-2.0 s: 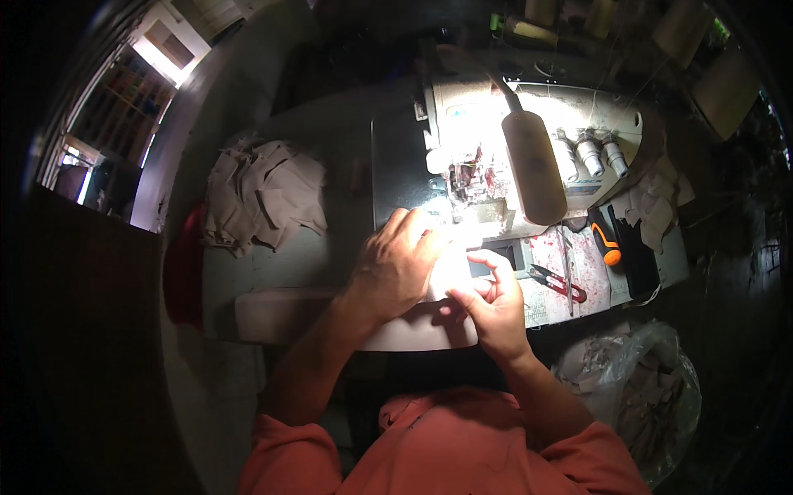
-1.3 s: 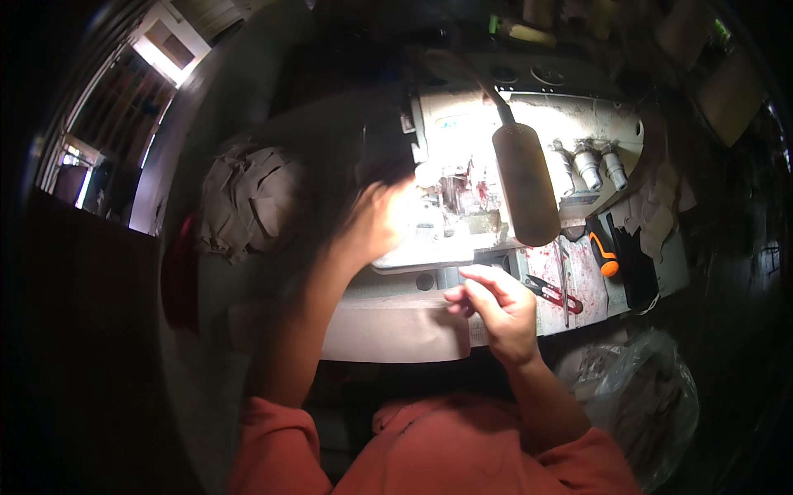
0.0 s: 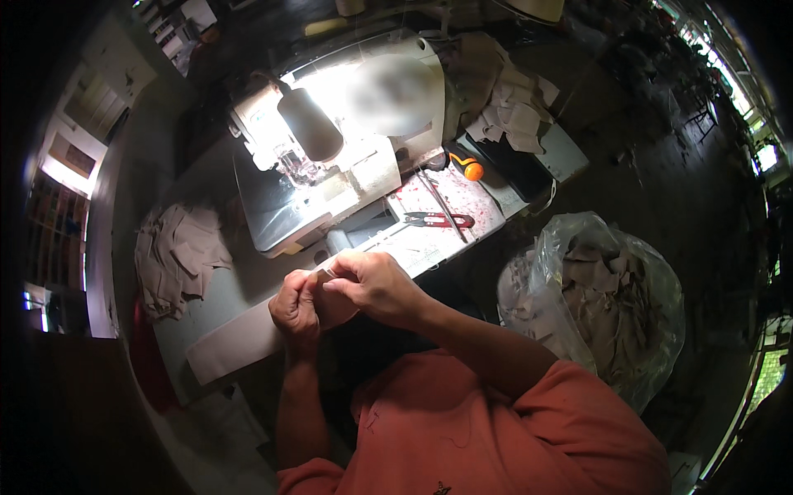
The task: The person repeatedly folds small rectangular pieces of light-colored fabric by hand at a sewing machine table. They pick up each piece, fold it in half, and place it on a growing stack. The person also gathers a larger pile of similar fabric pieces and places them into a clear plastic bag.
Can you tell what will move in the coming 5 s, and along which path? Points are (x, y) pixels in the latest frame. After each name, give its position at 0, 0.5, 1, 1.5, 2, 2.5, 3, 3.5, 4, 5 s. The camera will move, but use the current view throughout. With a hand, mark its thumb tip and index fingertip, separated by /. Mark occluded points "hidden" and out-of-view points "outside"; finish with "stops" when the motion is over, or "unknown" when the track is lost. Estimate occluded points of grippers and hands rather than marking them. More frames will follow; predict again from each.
beige fabric strip: (270, 327) (272, 321) (271, 322) (281, 320) (316, 321) (305, 252) (310, 238) (268, 197) (245, 220) (245, 220)
left hand: (314, 279)/(311, 279) (306, 278)/(305, 279) (306, 364)/(323, 329) (263, 324)/(216, 293) (308, 285)/(312, 274) (294, 228)/(289, 223) (296, 215)/(296, 203) (276, 203)/(276, 189) (350, 270)/(334, 264) (253, 323)/(227, 293)
right hand: (332, 285)/(334, 276) (342, 272)/(355, 257) (304, 303)/(299, 293) (322, 273)/(317, 282) (330, 302)/(319, 294) (326, 257)/(320, 258) (329, 240)/(321, 231) (357, 238)/(345, 229) (401, 258)/(390, 252) (317, 271)/(315, 284)

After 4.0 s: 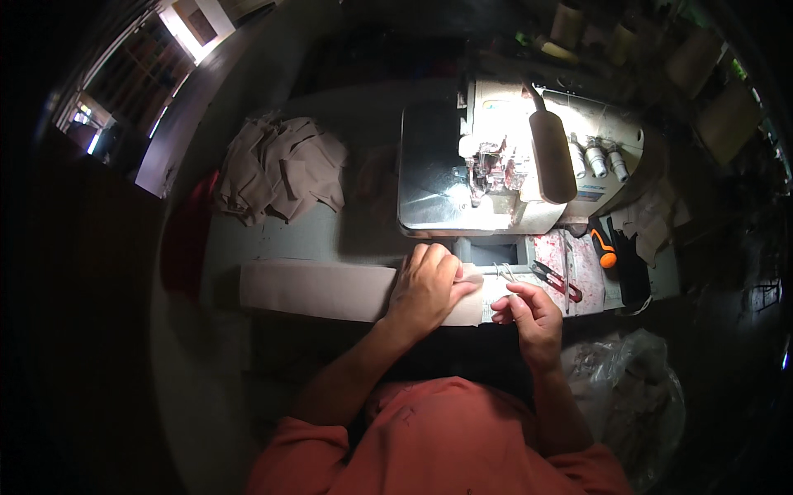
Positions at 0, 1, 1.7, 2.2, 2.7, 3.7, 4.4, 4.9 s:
beige fabric strip: (359, 292) (381, 293) (435, 302) (454, 253) (451, 219) hidden (374, 181) (374, 181)
beige fabric strip: hidden (322, 282) (322, 282) (322, 282) (322, 282) (353, 291) (360, 288) (360, 278)
left hand: (469, 285)/(458, 272) (357, 289)/(343, 244) (450, 263)/(443, 263) (458, 229)/(462, 220) (449, 210)/(456, 198) (461, 285)/(454, 279) (450, 282)/(455, 271) (218, 284)/(229, 254)
right hand: (517, 298)/(509, 288) (452, 276)/(440, 285) (457, 306)/(453, 280) (465, 267)/(472, 238) (467, 244)/(459, 230) (505, 316)/(497, 306) (472, 286)/(478, 280) (491, 278)/(482, 284)

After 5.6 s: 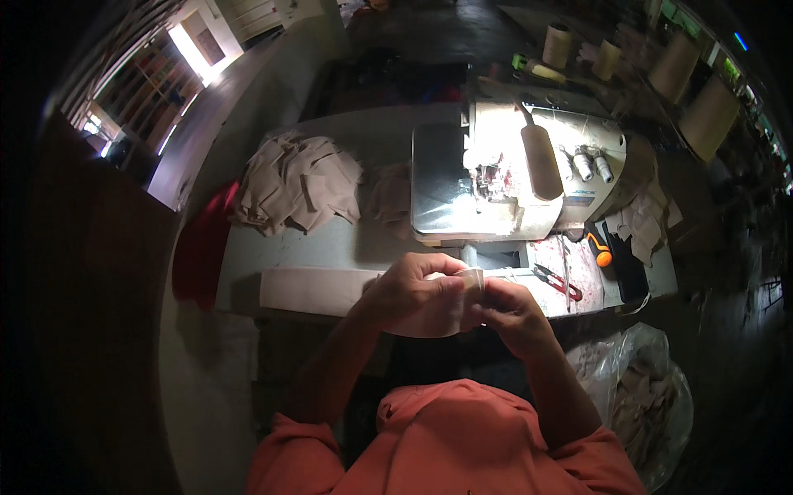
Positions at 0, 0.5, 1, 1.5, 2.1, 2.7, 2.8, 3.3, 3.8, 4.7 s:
beige fabric strip: (434, 316) (456, 256) (460, 233) (425, 176) (390, 192) stops
beige fabric strip: (341, 292) (341, 292) (341, 292) (341, 292) (377, 294) (371, 293) (369, 295) (351, 295) (382, 293) (450, 303)
left hand: (461, 281)/(462, 268) (463, 231)/(462, 220) (462, 214)/(465, 206) (437, 185)/(445, 170) (475, 285)/(462, 280) (462, 285)/(463, 280) (463, 283)/(468, 279) (443, 299)/(448, 277) (304, 270)/(302, 242) (463, 281)/(462, 279)
right hand: (472, 304)/(460, 297) (474, 267)/(473, 255) (475, 248)/(469, 238) (499, 269)/(491, 258) (509, 305)/(503, 296) (476, 290)/(475, 294) (477, 291)/(476, 295) (462, 284)/(468, 278) (479, 279)/(467, 274) (475, 308)/(472, 299)

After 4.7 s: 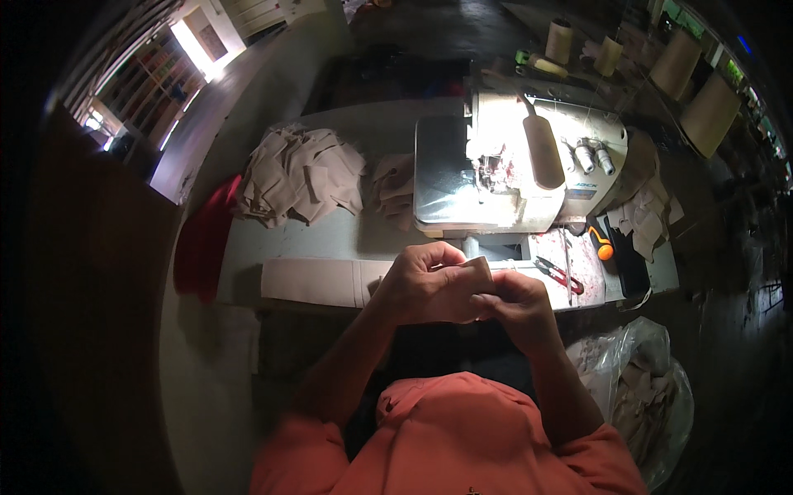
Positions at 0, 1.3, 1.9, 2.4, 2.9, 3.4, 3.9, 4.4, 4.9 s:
beige fabric strip: (452, 295) (462, 250) (453, 229) (425, 176) (394, 180) stops
short beige fabric piece: (369, 285) (369, 285) (369, 285) (369, 285) (422, 288) (453, 269) (470, 284) (602, 320) hidden
left hand: (466, 271)/(465, 270) (470, 221)/(475, 211) (463, 213)/(467, 204) (440, 148)/(443, 133) (364, 301)/(351, 302) (463, 280)/(447, 281) (465, 297)/(446, 296) (521, 325)/(530, 302) (469, 274)/(463, 262)
right hand: (477, 299)/(475, 290) (480, 250)/(476, 245) (479, 237)/(470, 228) (520, 279)/(513, 269) (502, 295)/(495, 288) (509, 303)/(503, 294) (492, 319)/(495, 288) (612, 303)/(614, 294) (602, 384)/(600, 331)

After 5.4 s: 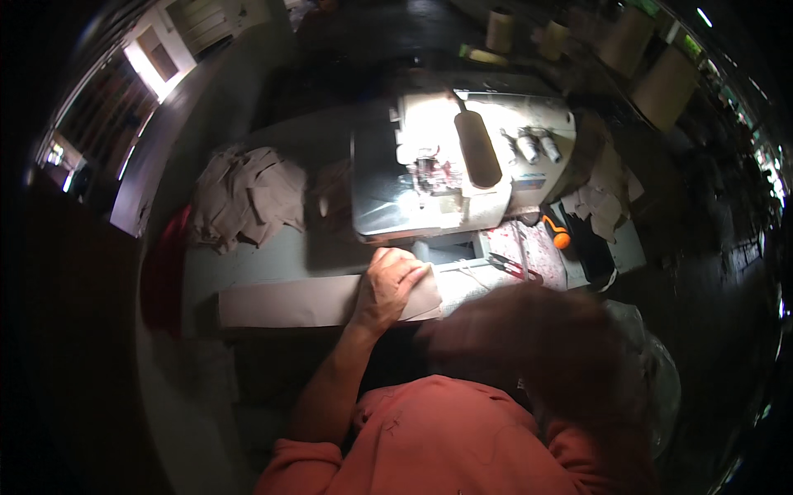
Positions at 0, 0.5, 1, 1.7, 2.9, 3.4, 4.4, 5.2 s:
beige fabric strip: (330, 301) (336, 290) (358, 294) (391, 302) (392, 248) (360, 187) (324, 195) (324, 195)
beige fabric strip: hidden hidden (290, 305) (290, 305) (290, 305) (290, 305) (319, 303) (366, 295)
left hand: (416, 274)/(414, 269) (353, 329)/(363, 307) (367, 299)/(340, 256) (400, 272)/(403, 270) (392, 212)/(394, 204) (376, 198)/(377, 178) (403, 282)/(400, 275) (402, 306)/(391, 258)
right hand: (463, 353)/(443, 327) (416, 266)/(414, 264) (408, 274)/(398, 280) (410, 296)/(405, 291) (415, 244)/(407, 234) (447, 258)/(438, 249) (421, 289)/(420, 273) (408, 277)/(399, 286)

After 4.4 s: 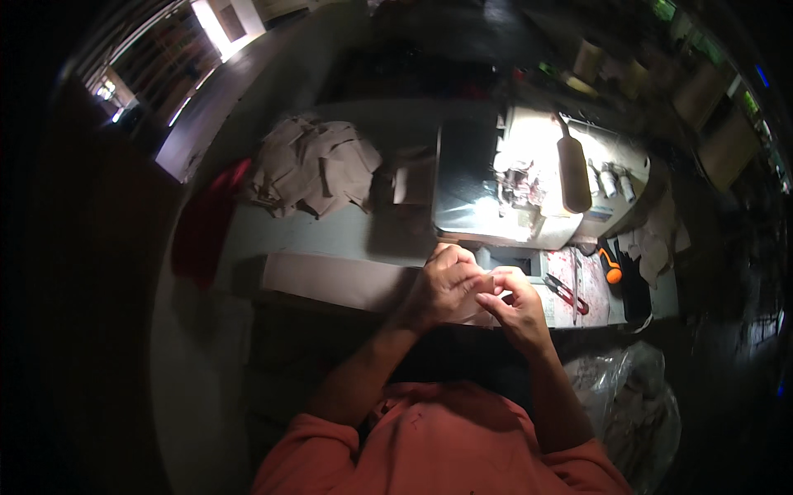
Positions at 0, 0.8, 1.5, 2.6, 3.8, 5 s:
beige fabric strip: (374, 285) (423, 290) (462, 296) (447, 210) (350, 163) (346, 183)
beige fabric strip: hidden (350, 283) (350, 283) (350, 283) (350, 283) (399, 283)
left hand: (479, 286)/(479, 279) (473, 309)/(480, 260) (478, 266)/(478, 263) (470, 211)/(475, 192) (348, 175)/(345, 147) (349, 301)/(374, 283)
right hand: (491, 297)/(494, 282) (492, 283)/(480, 289) (490, 303)/(483, 296) (506, 266)/(500, 254) (522, 294)/(517, 288) (500, 285)/(492, 286)

